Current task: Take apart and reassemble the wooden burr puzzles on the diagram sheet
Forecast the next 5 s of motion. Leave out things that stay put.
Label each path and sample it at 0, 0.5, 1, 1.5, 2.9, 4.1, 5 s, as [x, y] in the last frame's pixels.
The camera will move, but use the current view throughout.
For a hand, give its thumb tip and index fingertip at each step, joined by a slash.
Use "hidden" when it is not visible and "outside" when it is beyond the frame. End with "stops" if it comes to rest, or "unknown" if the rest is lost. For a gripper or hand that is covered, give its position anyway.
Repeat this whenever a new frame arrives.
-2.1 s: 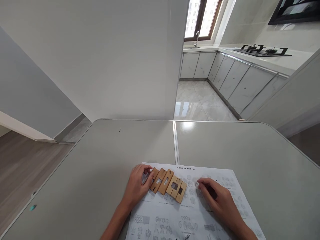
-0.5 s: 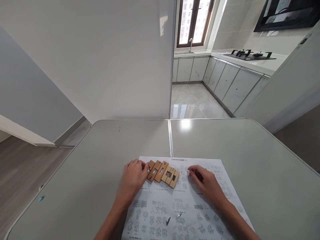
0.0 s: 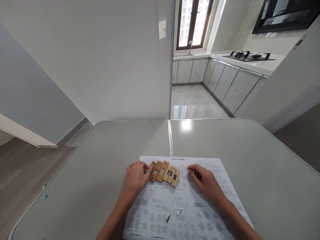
brown slotted wooden slat marked 1: [155, 171] [158, 168] [158, 169] [156, 165] [160, 170] [163, 171] [192, 180]
brown slotted wooden slat marked 2: [162, 171] [162, 171] [162, 171] [162, 171] [167, 174] [169, 174] [192, 193]
left hand: [152, 165]/[148, 172] [157, 163]/[153, 170] [159, 170]/[153, 169] [157, 166]/[152, 175] [168, 170]/[160, 180] [170, 175]/[162, 181] [195, 184]/[186, 193]
right hand: [190, 171]/[188, 172] [190, 171]/[188, 172] [190, 170]/[188, 172] [190, 170]/[188, 172] [189, 173]/[188, 171] [182, 188]/[179, 169] [201, 178]/[191, 178]

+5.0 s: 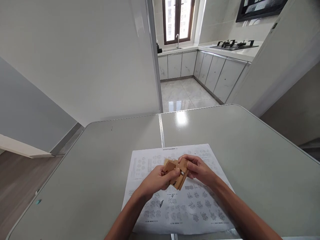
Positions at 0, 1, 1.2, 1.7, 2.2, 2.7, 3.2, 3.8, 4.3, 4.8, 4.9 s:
brown slotted wooden slat marked 3: hidden [157, 142] [159, 144] [157, 144] [153, 152] [153, 153] [158, 155] [159, 155] [162, 159] [156, 155] [156, 155]
brown slotted wooden slat marked 1: [179, 167] [192, 158] [189, 158] [186, 156] [185, 154] [184, 157] [179, 162] [183, 158] [178, 171] [187, 157] [187, 156]
brown slotted wooden slat marked 2: [180, 179] [194, 169] [194, 171] [187, 167] [185, 166] [182, 171] [176, 174] [173, 162] [171, 165] stops
left hand: [180, 169]/[173, 179] [157, 138]/[161, 143] [159, 140]/[164, 143] [156, 140]/[162, 142] [152, 149]/[157, 159] [158, 153]/[158, 157] [158, 154]/[163, 158] [163, 156]/[165, 160] [169, 163]/[170, 160] [162, 156]/[164, 156] [163, 157]/[165, 156]
right hand: [186, 163]/[179, 165] [186, 148]/[189, 158] [185, 149]/[185, 157] [186, 148]/[186, 158] [185, 149]/[184, 157] [183, 150]/[185, 161] [179, 156]/[177, 164] [183, 151]/[180, 161] [177, 164]/[172, 173] [186, 152]/[182, 161] [186, 152]/[184, 160]

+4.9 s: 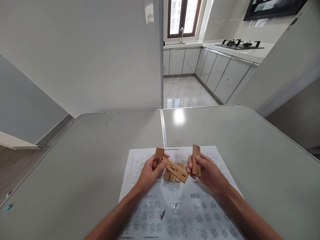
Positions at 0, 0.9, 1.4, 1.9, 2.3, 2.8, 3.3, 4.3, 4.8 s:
brown slotted wooden slat marked 3: [158, 157] [155, 157] [163, 162] [166, 165] [169, 169] [167, 168] [170, 168] [184, 159] [195, 157]
brown slotted wooden slat marked 1: [196, 160] [185, 160] [181, 163] [180, 163] [181, 163] [178, 161] [178, 161] [181, 166] [175, 161]
brown slotted wooden slat marked 2: [176, 171] [171, 154] [173, 157] [172, 156] [175, 160] [175, 159] [176, 159] [171, 171] [173, 158]
left hand: [167, 160]/[168, 159] [167, 158]/[164, 159] [168, 164]/[169, 163] [168, 167]/[169, 166] [170, 170]/[172, 168] [168, 168]/[169, 167] [169, 169]/[171, 166] [169, 172]/[173, 168] [167, 165]/[167, 163]
right hand: [195, 156]/[192, 165] [188, 160]/[186, 166] [184, 165]/[184, 168] [184, 163]/[184, 168] [184, 163]/[184, 168] [178, 164]/[175, 166] [179, 165]/[176, 168] [178, 174]/[175, 165] [196, 159]/[193, 161]

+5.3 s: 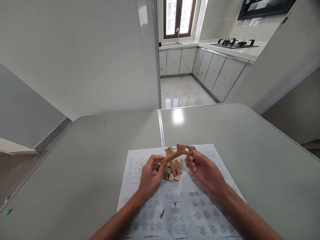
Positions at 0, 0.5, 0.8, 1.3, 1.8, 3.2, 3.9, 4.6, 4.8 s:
brown slotted wooden slat marked 3: [186, 150] [185, 152] [184, 153] [179, 160] [177, 161] [169, 166] [180, 161] [203, 141] [202, 141]
brown slotted wooden slat marked 1: [174, 161] [174, 163] [175, 163] [175, 166] [174, 168] [176, 172] [174, 166] [203, 145] [203, 145]
brown slotted wooden slat marked 2: [172, 157] [173, 159] [173, 159] [175, 160] [175, 161] [179, 165] [173, 168] [205, 144] [204, 143]
left hand: [167, 162]/[165, 161] [168, 163]/[166, 162] [169, 163]/[166, 163] [170, 165]/[166, 165] [169, 165]/[168, 154] [183, 193]/[174, 157] [173, 177]/[168, 151] [165, 159]/[164, 158] [165, 159]/[164, 159]
right hand: [193, 151]/[193, 158] [190, 154]/[191, 161] [189, 156]/[190, 164] [184, 161]/[188, 173] [183, 161]/[180, 168] [180, 166]/[177, 169] [181, 168]/[179, 176] [202, 146]/[203, 148] [202, 145]/[202, 146]

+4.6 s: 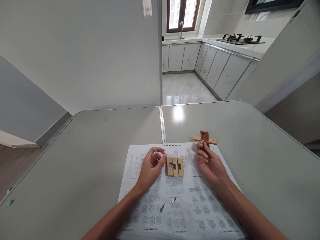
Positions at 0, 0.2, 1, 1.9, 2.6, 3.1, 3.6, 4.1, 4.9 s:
pale notched wooden block: [170, 167] [170, 167] [170, 168] [164, 159] [166, 155] [170, 158] [169, 158] [174, 160] [170, 160]
pale notched wooden block: [175, 167] [175, 167] [175, 168] [175, 160] [171, 158] [173, 160] [173, 160] [172, 160] [169, 155]
pale wooden block with rounded notch: [181, 167] [181, 167] [180, 168] [179, 162] [175, 159] [177, 163] [177, 163] [179, 162] [176, 163]
left hand: [166, 155]/[164, 154] [166, 155]/[164, 155] [170, 166]/[169, 159] [169, 168]/[166, 148] [172, 171]/[171, 155] [174, 171]/[174, 159] [172, 169]/[175, 159] [178, 174]/[173, 157] [178, 177]/[168, 151]
right hand: [203, 143]/[204, 145] [204, 142]/[203, 143] [180, 161]/[180, 154] [177, 168]/[179, 151] [174, 172]/[179, 157] [171, 173]/[181, 162] [173, 171]/[181, 161] [173, 170]/[181, 160] [180, 161]/[177, 158]

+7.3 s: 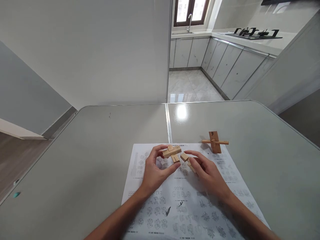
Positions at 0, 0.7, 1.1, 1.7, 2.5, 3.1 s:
pale notched wooden block: [174, 155] [179, 160] [181, 165] [183, 168] stops
pale notched wooden block: [172, 152] [177, 156] [180, 160] [181, 162] stops
left hand: [178, 164]/[168, 149] [183, 172]/[173, 152] [184, 175]/[177, 156] [186, 177]/[182, 160] [178, 166]/[180, 160] [180, 165]/[177, 163]
right hand: [189, 158]/[184, 155] [198, 164]/[180, 161] [195, 166]/[179, 164] [188, 168]/[179, 166] [185, 167]/[180, 166] [184, 167]/[180, 164]

